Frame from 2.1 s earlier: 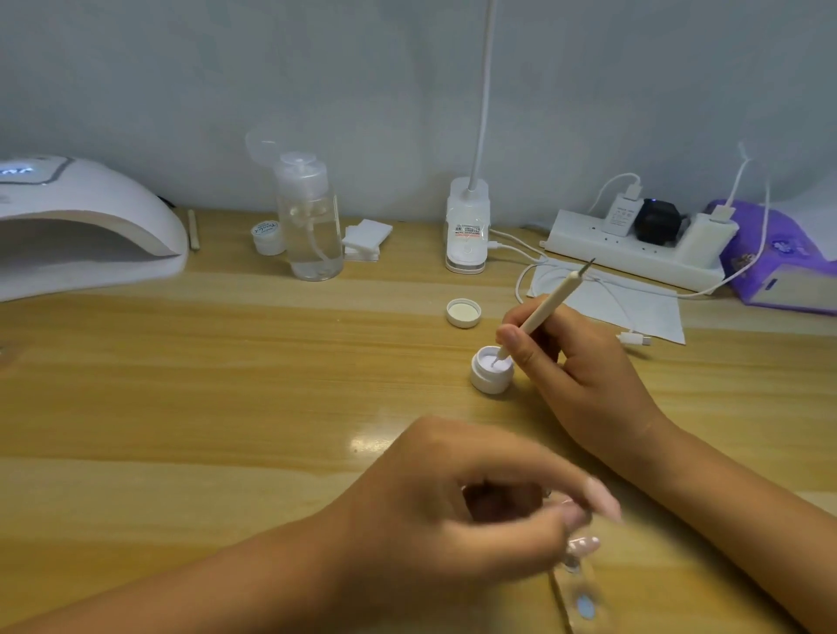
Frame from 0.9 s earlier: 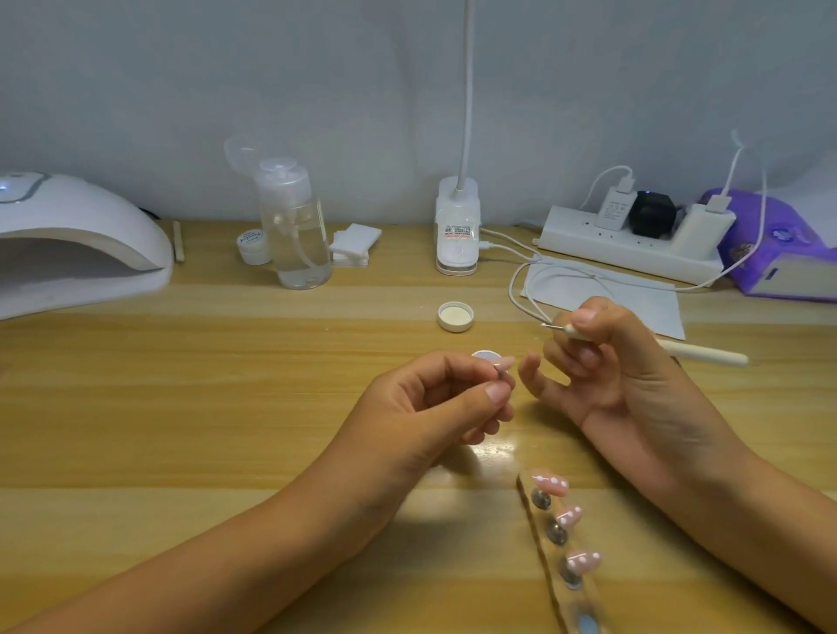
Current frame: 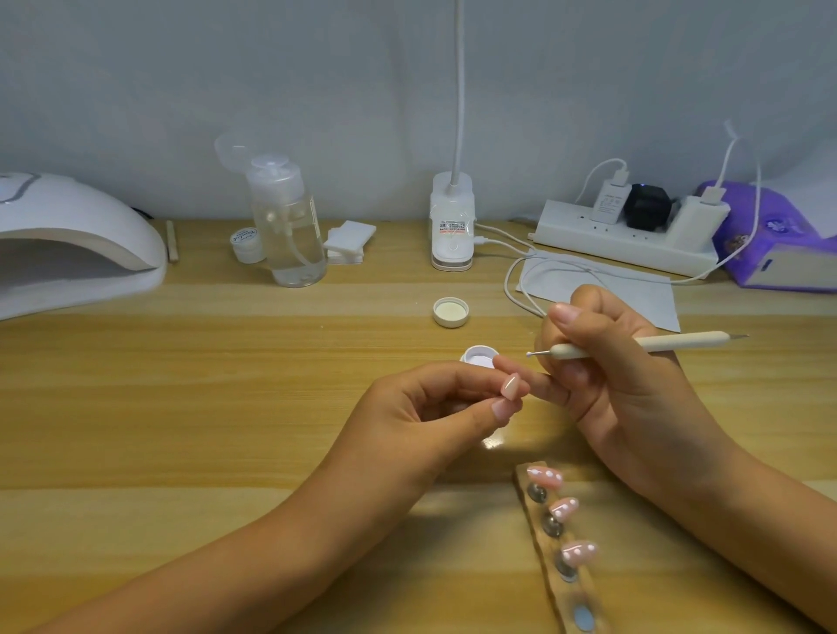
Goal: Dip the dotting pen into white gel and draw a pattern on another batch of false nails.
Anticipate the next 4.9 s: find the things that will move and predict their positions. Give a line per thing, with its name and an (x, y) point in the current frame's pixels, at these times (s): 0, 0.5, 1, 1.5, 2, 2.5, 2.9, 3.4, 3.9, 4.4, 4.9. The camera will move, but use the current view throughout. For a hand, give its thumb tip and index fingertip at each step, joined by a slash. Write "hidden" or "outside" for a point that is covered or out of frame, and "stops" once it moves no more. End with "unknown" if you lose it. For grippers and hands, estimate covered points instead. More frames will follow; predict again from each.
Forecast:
cream dotting pen: (638, 345) (637, 348) (626, 350) (624, 351) (626, 347) (626, 344) (631, 344) (623, 353) stops
left hand: (517, 409)/(528, 394) (515, 415)/(524, 406) (514, 417)/(524, 408) (515, 416)/(524, 409) (516, 415)/(524, 408) (520, 419)/(531, 418) (517, 418)/(527, 409) stops
right hand: (547, 314)/(581, 346) (541, 319)/(581, 349) (534, 332)/(578, 359) (533, 335)/(579, 362) (538, 322)/(579, 357) (549, 303)/(566, 353) (545, 310)/(576, 350) (536, 336)/(585, 363) (534, 342)/(580, 365) (535, 336)/(583, 364) (538, 329)/(583, 360)

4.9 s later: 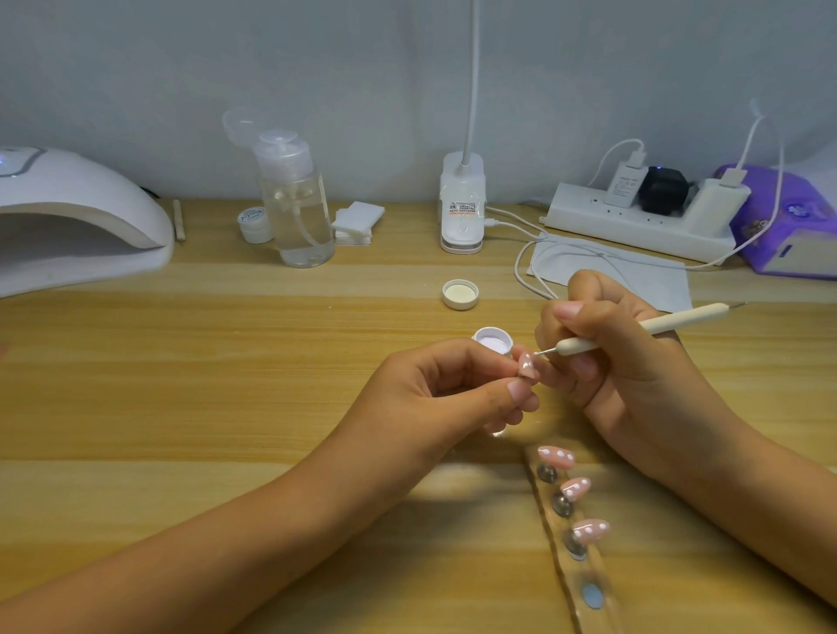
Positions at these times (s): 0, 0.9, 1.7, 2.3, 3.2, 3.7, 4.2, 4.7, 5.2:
cream dotting pen: (641, 328) (642, 321) (638, 331) (638, 331) (636, 331) (637, 330) (641, 327) (662, 314) (654, 260)
pink false nail on metal stand: (527, 366) (527, 367) (526, 366) (525, 365) (524, 364) (525, 364) (525, 363) (519, 353) (451, 305)
left hand: (528, 394)/(537, 388) (529, 394)/(541, 388) (530, 395)/(537, 389) (527, 395)/(534, 389) (526, 394)/(533, 388) (527, 394)/(532, 388) (527, 395)/(532, 388) (523, 386)/(533, 371) (476, 317)/(468, 319)
right hand: (553, 308)/(599, 339) (564, 282)/(596, 332) (546, 318)/(598, 345) (546, 316)/(599, 344) (544, 315)/(596, 345) (546, 314)/(596, 343) (553, 302)/(596, 337) (594, 248)/(594, 304) (597, 256)/(560, 266)

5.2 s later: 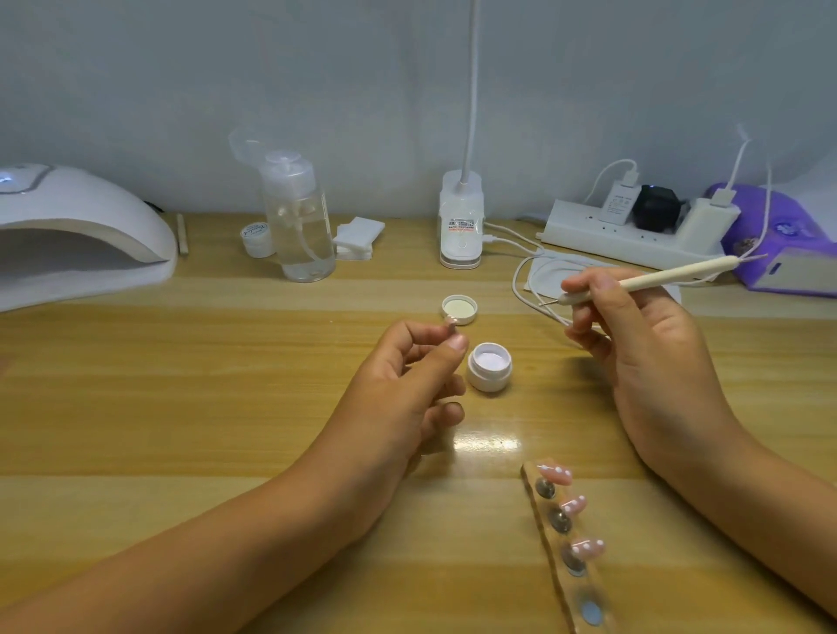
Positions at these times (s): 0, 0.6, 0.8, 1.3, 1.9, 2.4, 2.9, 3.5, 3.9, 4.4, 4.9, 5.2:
cream dotting pen: (647, 281) (597, 298) (585, 299) (559, 308) (586, 295) (634, 306) (652, 349) (641, 355) (640, 354) (637, 360) (637, 349) (634, 349)
pink false nail on metal stand: (451, 323) (465, 336) (468, 336) (474, 342) (473, 335) (513, 367) (515, 369) (517, 372) stops
left hand: (476, 335)/(468, 337) (482, 346)/(484, 345) (485, 350)/(488, 347) (492, 354)/(493, 356) (492, 357)/(497, 351) (521, 395)/(519, 388) (522, 401)/(521, 397) stops
right hand: (592, 275)/(557, 285) (538, 316)/(514, 327) (528, 323)/(508, 336) (513, 332)/(495, 348) (532, 313)/(507, 330) (564, 310)/(585, 312) (554, 324)/(597, 354) (543, 336)/(587, 359) (543, 335)/(587, 360) (547, 352)/(588, 369) (546, 331)/(589, 356) (542, 330)/(586, 357)

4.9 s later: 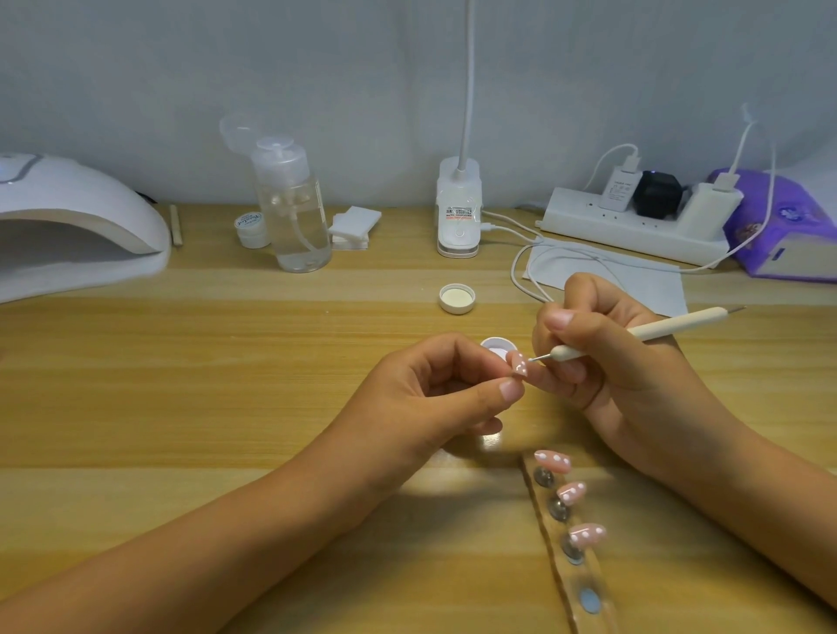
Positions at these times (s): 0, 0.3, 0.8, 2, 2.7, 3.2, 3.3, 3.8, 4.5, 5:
cream dotting pen: (637, 335) (634, 335) (634, 335) (656, 319) (654, 319) (642, 314) (624, 294) (615, 266) (558, 294) (598, 280)
pink false nail on metal stand: (518, 365) (517, 365) (517, 364) (547, 402) (611, 591) stops
small pink false nail on metal stand: hidden hidden hidden outside outside outside outside (540, 371) (449, 301) (468, 314)
left hand: (524, 397)/(520, 389) (521, 394)/(517, 388) (525, 397)/(523, 390) (561, 425)/(552, 412) (605, 567)/(574, 562) (569, 523)/(562, 561) (590, 531)/(574, 559) (557, 401)/(569, 374) (459, 333)/(451, 337) (470, 336)/(487, 321)
right hand: (544, 318)/(588, 342) (540, 316)/(585, 344) (542, 315)/(584, 342) (578, 269)/(601, 313) (566, 275)/(600, 315) (558, 284)/(570, 298) (559, 293)/(551, 287) (557, 281)/(537, 295) (510, 318)/(499, 326) (538, 300)/(525, 301)

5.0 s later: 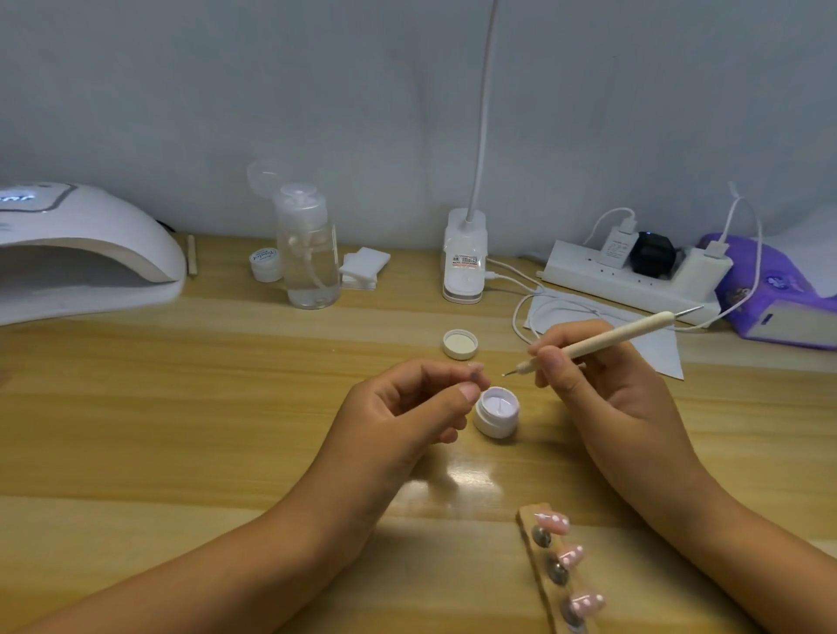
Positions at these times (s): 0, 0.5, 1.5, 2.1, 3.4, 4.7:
cream dotting pen: (598, 344) (660, 399) (636, 403) (632, 404) (634, 403) (596, 347)
small pink false nail on metal stand: (475, 370) (516, 416) (517, 423) (514, 423) (511, 419) (520, 432)
left hand: (475, 390)/(492, 377) (515, 447)/(526, 422) (516, 449)/(531, 440) (515, 447)/(530, 440) (513, 446)/(526, 438) (519, 454)/(532, 452)
right hand: (541, 358)/(528, 357) (564, 364)/(597, 384) (550, 373)/(592, 406) (548, 377)/(589, 404) (555, 382)/(600, 410) (541, 344)/(519, 360)

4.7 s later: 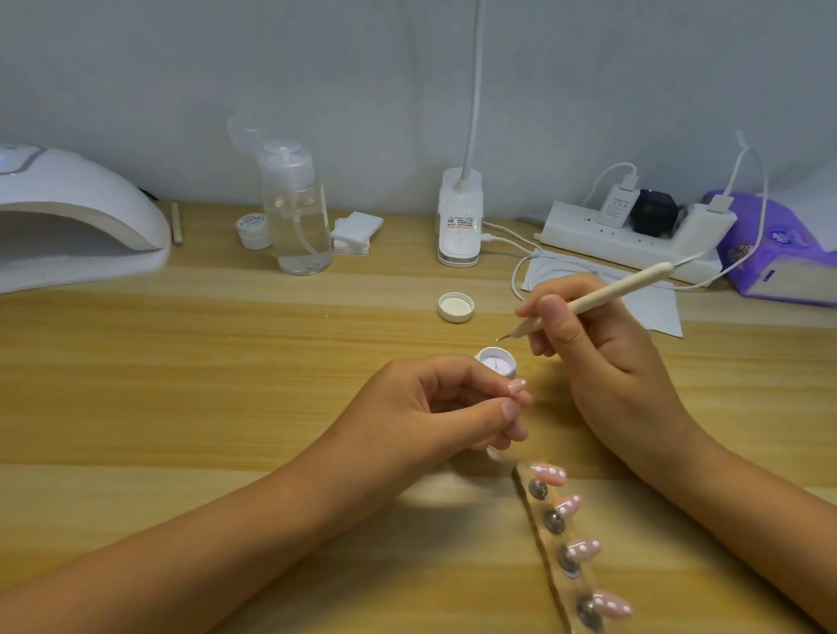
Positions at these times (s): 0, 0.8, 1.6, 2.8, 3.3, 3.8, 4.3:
cream dotting pen: (595, 299) (652, 339) (652, 361) (642, 362) (640, 362) (638, 361) (644, 373)
right hand: (538, 298)/(515, 317) (569, 301)/(588, 344) (534, 337)/(590, 367) (529, 342)/(581, 369) (535, 345)/(579, 369) (535, 342)/(578, 369) (553, 355)/(581, 377)

